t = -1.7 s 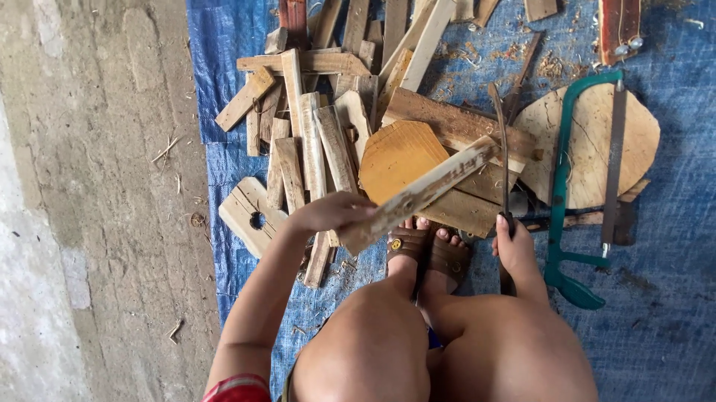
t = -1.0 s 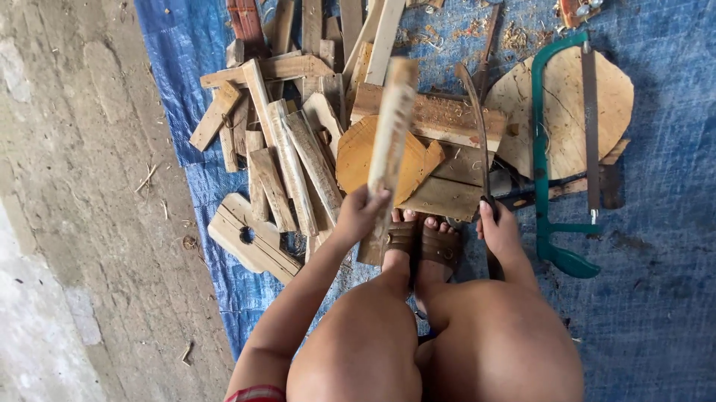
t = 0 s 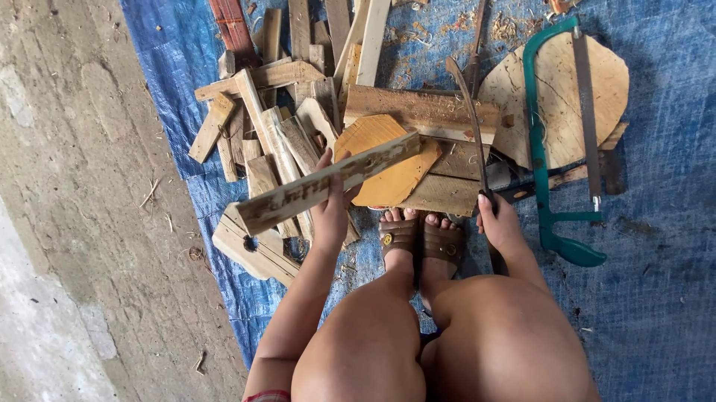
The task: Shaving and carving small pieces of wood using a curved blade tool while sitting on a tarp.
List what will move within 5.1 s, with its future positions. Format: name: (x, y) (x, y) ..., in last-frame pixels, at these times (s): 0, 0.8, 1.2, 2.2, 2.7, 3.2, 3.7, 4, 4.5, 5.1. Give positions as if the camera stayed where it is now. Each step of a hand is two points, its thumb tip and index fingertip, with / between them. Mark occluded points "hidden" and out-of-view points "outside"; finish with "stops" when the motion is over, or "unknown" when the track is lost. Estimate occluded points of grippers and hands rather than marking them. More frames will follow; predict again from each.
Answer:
long wooden slat with bark marks: (330, 182) (349, 198) (352, 202) (346, 198) (340, 199) (335, 203) (341, 205) (343, 219) (334, 215) (333, 206)
curved billhook blade with long handle: (479, 151) (400, 192) (408, 181) (421, 163) (419, 168) (435, 160) (443, 158) (442, 165) (498, 144) (477, 151)
left hand: (336, 174)/(328, 150) (367, 193)/(356, 198) (369, 194)/(358, 198) (363, 190)/(357, 195) (349, 192)/(349, 191) (344, 201)/(341, 191) (357, 194)/(356, 209) (357, 210)/(356, 222) (343, 208)/(343, 223) (332, 210)/(336, 211)
right hand: (483, 196)/(478, 213) (449, 228)/(460, 227) (449, 225)/(461, 225) (451, 209)/(463, 210) (445, 218)/(454, 224) (462, 205)/(481, 204) (475, 220)/(486, 220) (479, 216)/(486, 220) (517, 200)/(523, 219) (491, 201)/(510, 194)

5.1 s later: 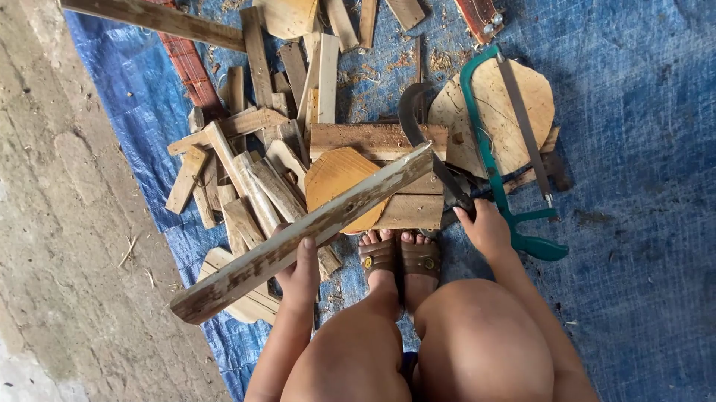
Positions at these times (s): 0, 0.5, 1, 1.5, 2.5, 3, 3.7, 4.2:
long wooden slat with bark marks: (307, 232) (319, 243) (325, 242) (323, 239) (318, 237) (327, 242) stops
curved billhook blade with long handle: (439, 168) (424, 161) stops
left hand: (306, 236)/(310, 237) (338, 238)/(334, 242) (340, 236)/(337, 240) (335, 235)/(335, 236) (327, 233)/(332, 239) (341, 239)/(340, 241) (354, 235)/(349, 233) (351, 232)/(346, 229)
right hand: (460, 210)/(476, 201) (431, 176)/(427, 158) (430, 172)/(427, 169) (464, 158)/(457, 159) (502, 154)/(499, 154) (447, 170)/(446, 162) (433, 178)/(435, 175) (447, 169)/(448, 165)

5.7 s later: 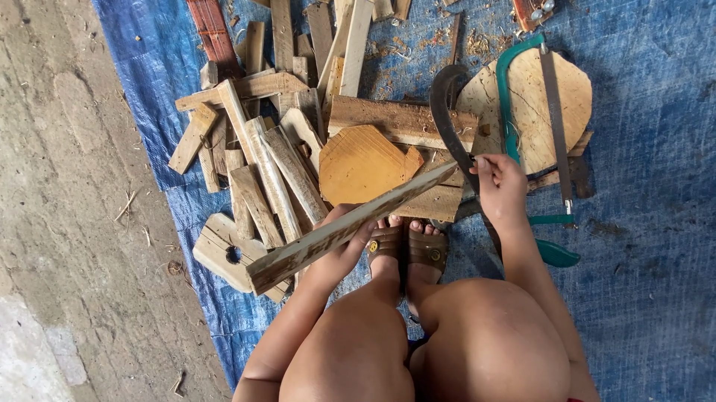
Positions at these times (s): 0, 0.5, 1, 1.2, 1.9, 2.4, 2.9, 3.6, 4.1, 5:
long wooden slat with bark marks: (351, 226) (344, 238) (352, 240) (353, 243) (356, 218) (333, 202) (347, 214) (365, 211) (377, 218) (374, 219)
curved billhook blade with long handle: (459, 154) (459, 154) (459, 154) (459, 154) (459, 154) (466, 163) (453, 161) (393, 204) (415, 191) (403, 195)
left hand: (374, 219)/(368, 213) (382, 224)/(376, 215) (387, 225)/(381, 210) (389, 226)/(384, 207) (374, 213)/(367, 199) (275, 254)/(285, 196) (295, 271)/(310, 230) (322, 268)/(336, 232) (349, 276)/(354, 245) (339, 269)/(346, 239)
right hand: (483, 162)/(479, 161) (421, 192)/(413, 183) (406, 193)/(406, 192) (406, 192)/(408, 191) (467, 166)/(461, 168) (481, 205)/(501, 195) (468, 204)/(472, 213) (442, 235)/(447, 239) (448, 224)/(449, 222) (438, 228)/(439, 220)

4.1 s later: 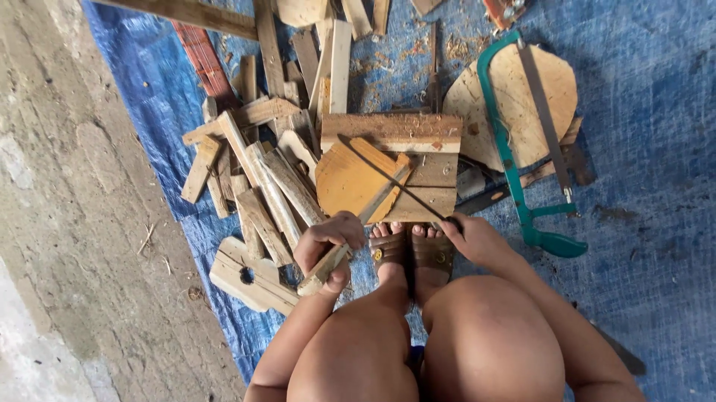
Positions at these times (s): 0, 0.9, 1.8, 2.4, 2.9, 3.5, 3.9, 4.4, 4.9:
curved billhook blade with long handle: (405, 191) (395, 197) (397, 198) (380, 203) (392, 192) (377, 206) (394, 187) (390, 179) (393, 179)
left hand: (339, 276)/(344, 246) (329, 270)/(336, 242) (341, 273)/(345, 245) (339, 263)/(341, 242) (344, 266)/(345, 243) (340, 259)/(338, 241) (346, 265)/(343, 246) (346, 251)/(339, 240) (342, 262)/(337, 243)
right hand: (445, 220)/(449, 219) (436, 226)/(438, 219) (439, 234)/(446, 227) (436, 231)/(440, 226) (435, 227)/(443, 224) (430, 235)/(435, 231) (435, 224)/(442, 225) (424, 217)/(438, 215) (430, 213)/(437, 212)

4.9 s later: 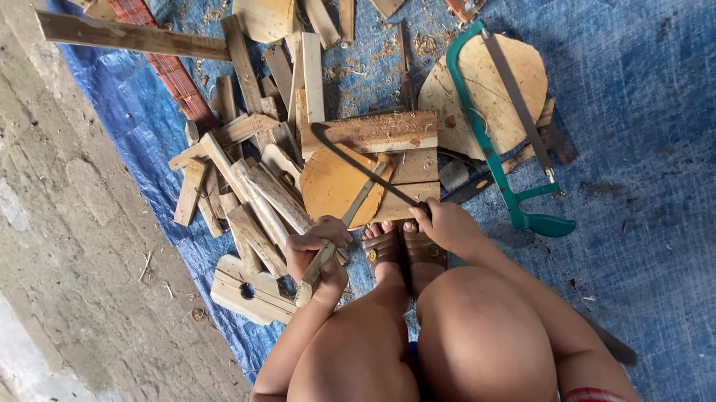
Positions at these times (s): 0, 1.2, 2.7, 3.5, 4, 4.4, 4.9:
curved billhook blade with long handle: (377, 179) (371, 181) (382, 184) (383, 184) (379, 183) (372, 192) (385, 176)
left hand: (326, 264)/(322, 246) (329, 276)/(331, 253) (332, 282)/(330, 255) (332, 279)/(333, 254) (311, 272)/(309, 250) (307, 271)/(311, 253) (317, 282)/(320, 259)

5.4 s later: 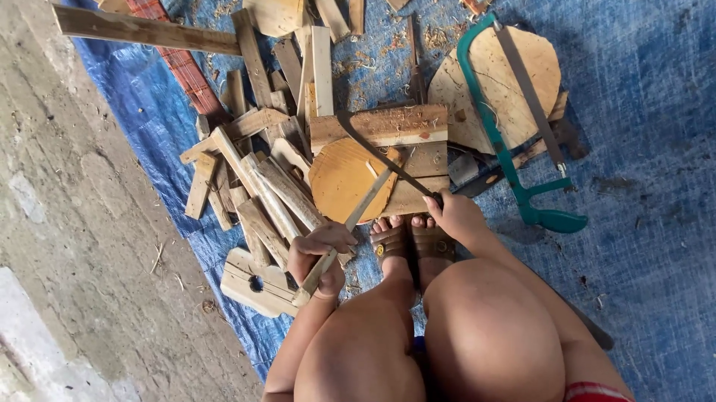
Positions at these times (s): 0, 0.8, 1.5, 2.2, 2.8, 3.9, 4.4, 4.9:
long wooden slat with bark marks: (348, 227) (319, 220) (326, 217) (344, 219) (342, 209) (335, 221) (324, 213) (328, 216)
curved billhook blade with long handle: (394, 168) (414, 159) (437, 141) (435, 141) (430, 167) (412, 186) (400, 183) (401, 182)
left hand: (323, 278)/(326, 252) (291, 232)/(281, 239) (306, 221)/(308, 211) (344, 227)/(338, 210) (337, 223)/(333, 209) (341, 232)/(334, 211) (319, 225)/(311, 209) (324, 228)/(316, 208)
right hand: (431, 199)/(443, 199) (444, 195)/(451, 198) (463, 186)/(479, 190) (461, 181)/(476, 192) (461, 201)/(463, 225) (452, 228)/(463, 237) (434, 222)/(448, 217) (441, 220)/(452, 217)

